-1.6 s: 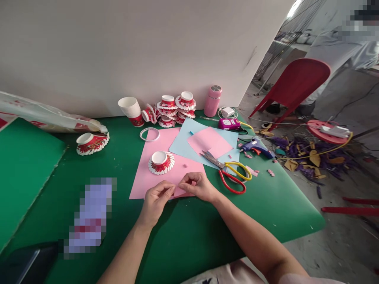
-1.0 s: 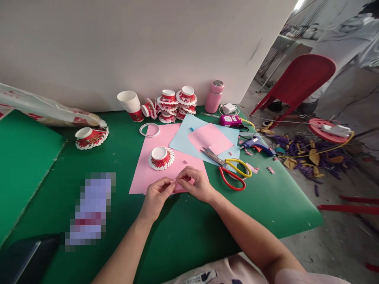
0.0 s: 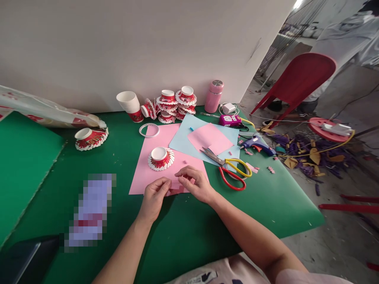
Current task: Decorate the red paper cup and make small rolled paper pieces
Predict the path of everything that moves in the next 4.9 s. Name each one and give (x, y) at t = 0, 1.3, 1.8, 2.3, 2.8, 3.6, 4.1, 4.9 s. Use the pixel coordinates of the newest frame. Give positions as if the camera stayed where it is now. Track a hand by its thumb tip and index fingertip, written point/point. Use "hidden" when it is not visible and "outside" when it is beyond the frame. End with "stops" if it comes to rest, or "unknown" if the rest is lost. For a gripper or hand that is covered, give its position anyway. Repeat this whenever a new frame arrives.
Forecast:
left hand: (171, 180)/(172, 187) (174, 182)/(176, 183) (170, 183)/(170, 182) (172, 184)/(177, 180) (171, 183)/(174, 182) (171, 182)/(173, 178) (174, 183)/(176, 186) (172, 180)/(171, 188)

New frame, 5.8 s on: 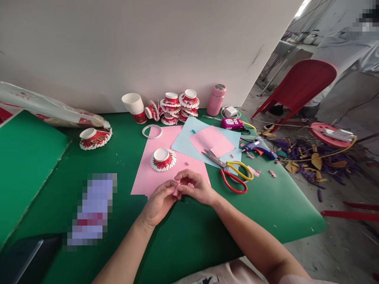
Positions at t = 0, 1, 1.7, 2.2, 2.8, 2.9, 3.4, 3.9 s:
right hand: (178, 188)/(177, 181) (177, 182)/(181, 183) stops

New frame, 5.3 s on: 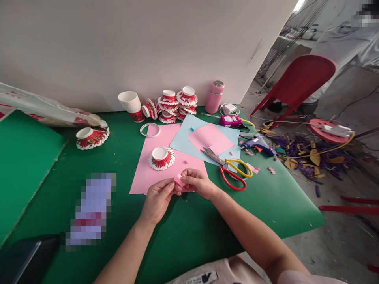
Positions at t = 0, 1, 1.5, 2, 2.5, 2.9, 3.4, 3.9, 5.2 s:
small pink paper piece: (178, 181) (177, 185) (177, 188) (176, 188) (174, 189) (175, 199) (175, 199) (176, 192) (182, 181)
left hand: (176, 183)/(179, 184) (176, 184)/(175, 183) (176, 186)/(175, 186) (175, 185)/(174, 189) (173, 185)/(171, 192) (175, 194)/(174, 198) (175, 196)/(175, 198) (177, 188)/(176, 193) (183, 181)/(187, 183)
right hand: (180, 177)/(183, 181) (179, 181)/(180, 184) (176, 183)/(179, 187) (175, 183)/(178, 186) (174, 185)/(172, 179) (177, 198)/(166, 191) (177, 197)/(170, 194) (177, 189)/(175, 186) (181, 178)/(183, 179)

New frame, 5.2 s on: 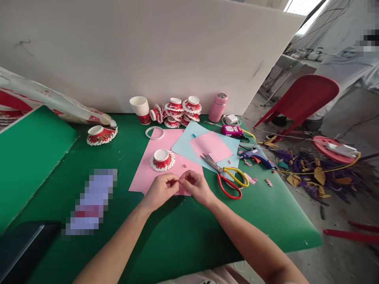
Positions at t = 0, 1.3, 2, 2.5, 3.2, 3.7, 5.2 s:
left hand: (180, 183)/(183, 186) (177, 183)/(183, 184) (178, 183)/(181, 186) (178, 183)/(182, 186) (179, 187)/(184, 191) (181, 187)/(181, 195) (178, 186)/(178, 193)
right hand: (178, 180)/(180, 181) (184, 181)/(184, 184) (183, 182)/(181, 181) (183, 182)/(181, 175) (184, 188)/(183, 189) (185, 187)/(186, 191) (187, 181)/(185, 181)

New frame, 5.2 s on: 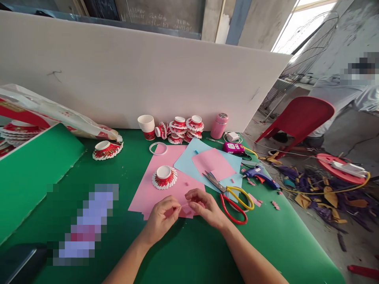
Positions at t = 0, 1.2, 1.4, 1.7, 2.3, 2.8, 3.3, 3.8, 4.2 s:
left hand: (180, 207)/(180, 216) (181, 206)/(181, 215) (179, 203)/(180, 209) (179, 203)/(178, 212) (178, 204)/(178, 210) (180, 204)/(180, 211) (183, 207)/(182, 213) (182, 206)/(185, 211) (180, 205)/(183, 208)

